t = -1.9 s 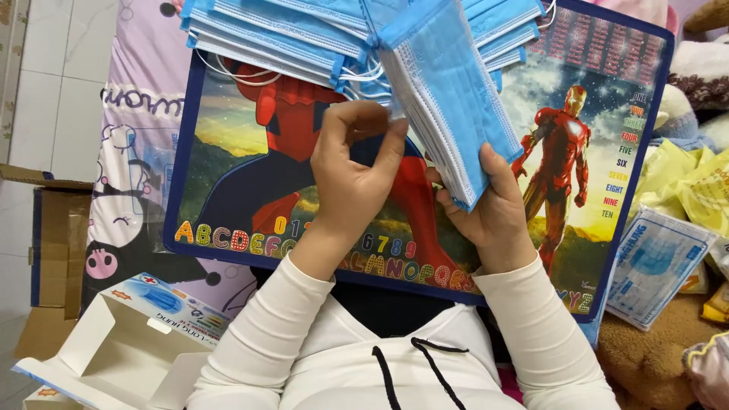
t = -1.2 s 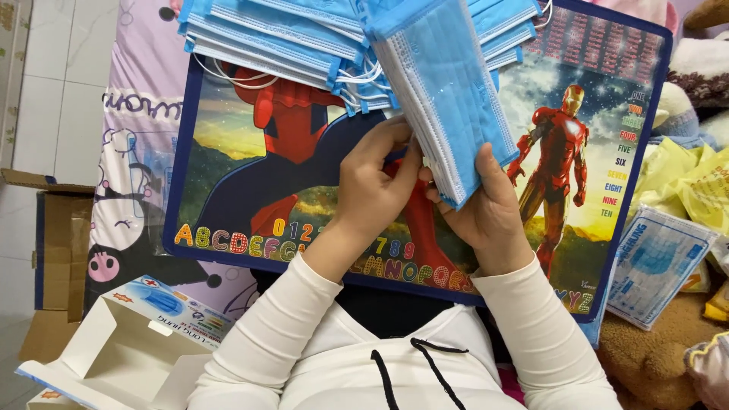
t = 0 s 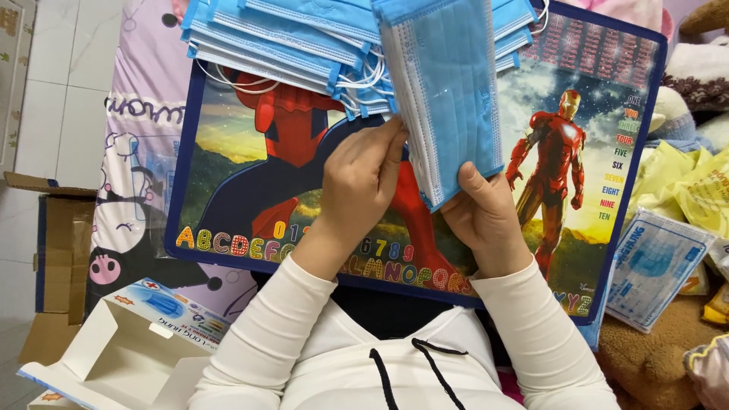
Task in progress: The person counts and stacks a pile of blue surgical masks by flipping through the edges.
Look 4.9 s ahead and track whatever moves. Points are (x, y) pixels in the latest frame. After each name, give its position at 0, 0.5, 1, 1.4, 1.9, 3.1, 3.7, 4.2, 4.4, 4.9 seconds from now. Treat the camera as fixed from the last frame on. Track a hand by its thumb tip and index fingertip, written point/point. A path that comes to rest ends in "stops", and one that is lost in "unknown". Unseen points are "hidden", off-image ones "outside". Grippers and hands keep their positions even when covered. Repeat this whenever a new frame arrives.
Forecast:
plastic pack of blue masks: (442, 97) (457, 102) (450, 95) (431, 94) (398, 108) (399, 202) (410, 207) (410, 223) (410, 229) (416, 233)
left hand: (403, 136)/(408, 115) (417, 130)/(431, 115) (418, 169)/(412, 168) (431, 204)/(430, 206) (400, 215)/(403, 212) (329, 71)/(338, 76) (402, 133)/(407, 119) (399, 145)/(411, 131) (390, 162)/(408, 147) (390, 168)/(416, 161)
right hand: (466, 168)/(463, 129) (464, 171)/(462, 134) (480, 153)/(459, 149) (455, 176)/(443, 196) (399, 189)/(413, 171) (420, 173)/(418, 142) (467, 119)/(453, 130) (446, 145)/(442, 142) (448, 158)/(440, 148) (461, 168)/(454, 160)

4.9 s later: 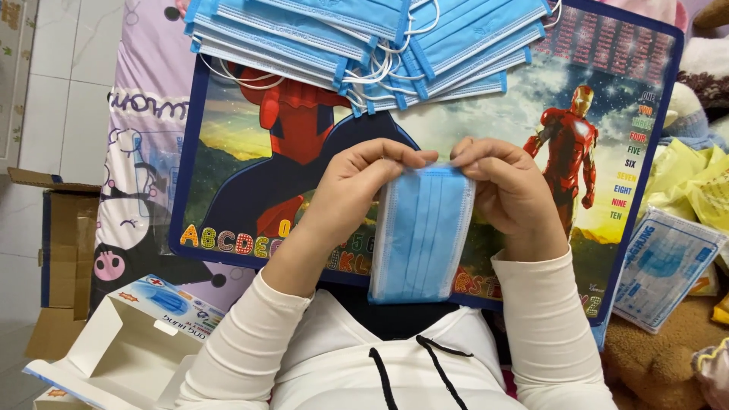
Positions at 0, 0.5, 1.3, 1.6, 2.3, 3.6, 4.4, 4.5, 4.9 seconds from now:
plastic pack of blue masks: (421, 233) (427, 239) (424, 233) (436, 236) (424, 234) (518, 164) (700, 284) (712, 292) (674, 284)
left hand: (396, 167)/(423, 161) (390, 182)/(401, 196) (425, 184)/(399, 190) (434, 194)/(421, 159) (385, 168)/(408, 162) (411, 220)/(427, 231) (410, 210)/(431, 223) stops
right hand: (468, 167)/(461, 159) (488, 197)/(483, 200) (495, 193)/(485, 198) (435, 208)/(461, 131) (487, 172)/(473, 181) (546, 210)/(549, 149) unknown

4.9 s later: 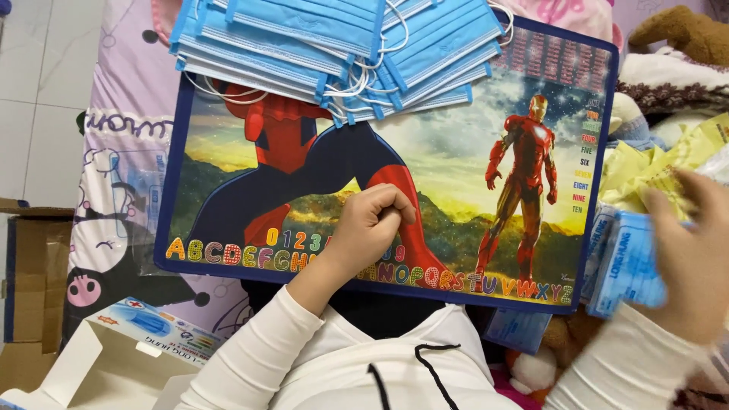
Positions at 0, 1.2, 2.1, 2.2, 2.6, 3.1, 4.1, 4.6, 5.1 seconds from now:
stack of blue surgical masks: (435, 55) (412, 156) (401, 111) (400, 111) (400, 112) (400, 114) (425, 116) (431, 119) (567, 95)
left hand: (394, 215)/(410, 221) (403, 170)/(409, 156) (370, 135)/(383, 110) (372, 141)/(381, 108) (380, 154)/(381, 108) (393, 158)/(386, 110) (394, 172)/(398, 108) (412, 161)/(386, 112) (395, 156)/(371, 98)
right hand: (651, 202)/(677, 174) (436, 197)/(432, 173) (394, 162)/(412, 110) (401, 159)/(414, 110) (410, 148)/(413, 112) (444, 129)/(435, 106) (454, 128)/(452, 107) (433, 130)/(436, 139) (584, 97)/(623, 84)

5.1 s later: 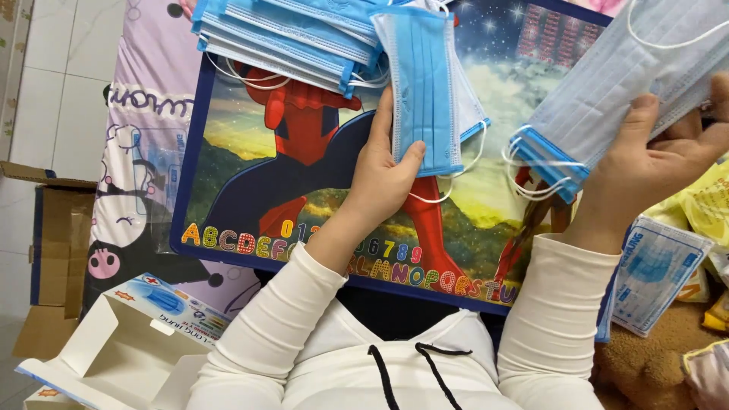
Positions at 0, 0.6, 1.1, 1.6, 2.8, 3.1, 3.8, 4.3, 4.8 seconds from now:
stack of blue surgical masks: (621, 91) (470, 98) (598, 92) (528, 92) (490, 130) (540, 114) (536, 120) (520, 123) (473, 129)
small bunch of blue surgical masks: (319, 16) (319, 16) (319, 16) (319, 16) (349, 53) (353, 59) (362, 110) stops
left hand: (418, 149)/(396, 86) (456, 206)/(455, 145) (414, 153)/(426, 146) (399, 134)/(407, 140) unknown
right hand: (640, 93)/(692, 81) (435, 135)/(460, 115) (622, 107)/(613, 101) (516, 119)/(523, 132) (513, 128)/(530, 103) (558, 122)/(661, 76) (541, 147)/(530, 115) (514, 133)/(508, 107) (427, 132)/(450, 120)

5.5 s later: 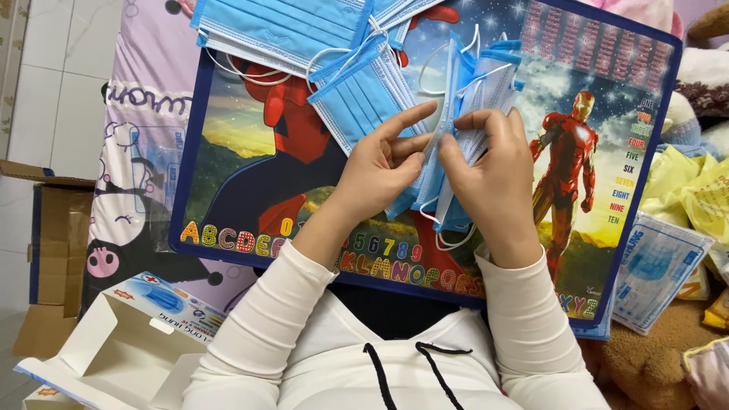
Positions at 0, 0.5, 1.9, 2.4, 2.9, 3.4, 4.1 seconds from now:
stack of blue surgical masks: (478, 131) (498, 130) (460, 147) (478, 146) (468, 150) (462, 154) (457, 150)
small bunch of blue surgical masks: (362, 105) (362, 105) (350, 123) (349, 114) (353, 112) hidden hidden
left hand: (418, 160)/(433, 101) (415, 161)/(429, 112) (339, 119)/(317, 136) (476, 199)/(479, 158) (357, 139)/(309, 107) (437, 183)/(433, 167) (258, 33)/(251, 54)
right hand: (442, 143)/(457, 127) (489, 122)/(495, 122) (488, 138)/(484, 131) (479, 149)/(488, 137) (482, 133)/(489, 145) (479, 137)/(476, 151) (475, 148)/(481, 126)

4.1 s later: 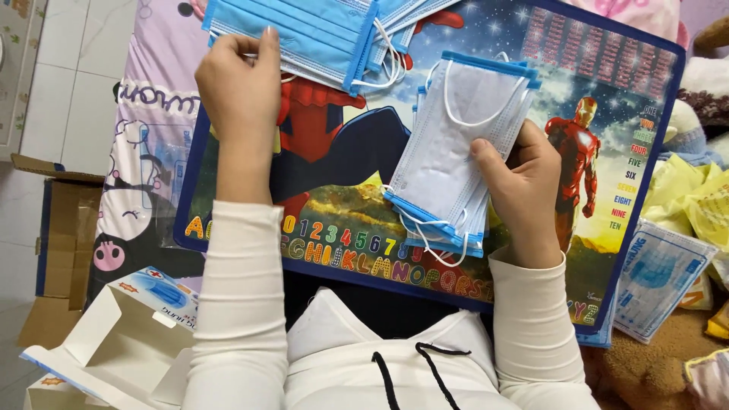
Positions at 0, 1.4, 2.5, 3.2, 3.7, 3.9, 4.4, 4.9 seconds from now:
stack of blue surgical masks: (461, 150) (458, 149) (490, 160) (482, 157) (485, 166) (502, 142) (445, 129) (498, 132)
single blue surgical mask: (294, 32) (301, 33) (463, 116) (407, 142) (485, 119) hidden hidden hidden
left hand: (269, 33)/(261, 53) (283, 49)/(243, 8) (425, 128)/(406, 48) (443, 142)/(448, 148) (479, 136)/(464, 124) (497, 168)/(487, 106) (428, 126)/(423, 98) (472, 171)/(435, 69)
right hand: (479, 149)/(486, 126) (476, 149)/(483, 135) (492, 139)/(498, 116) (489, 147)/(490, 125) (491, 156)/(489, 140) (476, 159)/(492, 149) (458, 127)/(506, 72) (479, 148)/(527, 89)

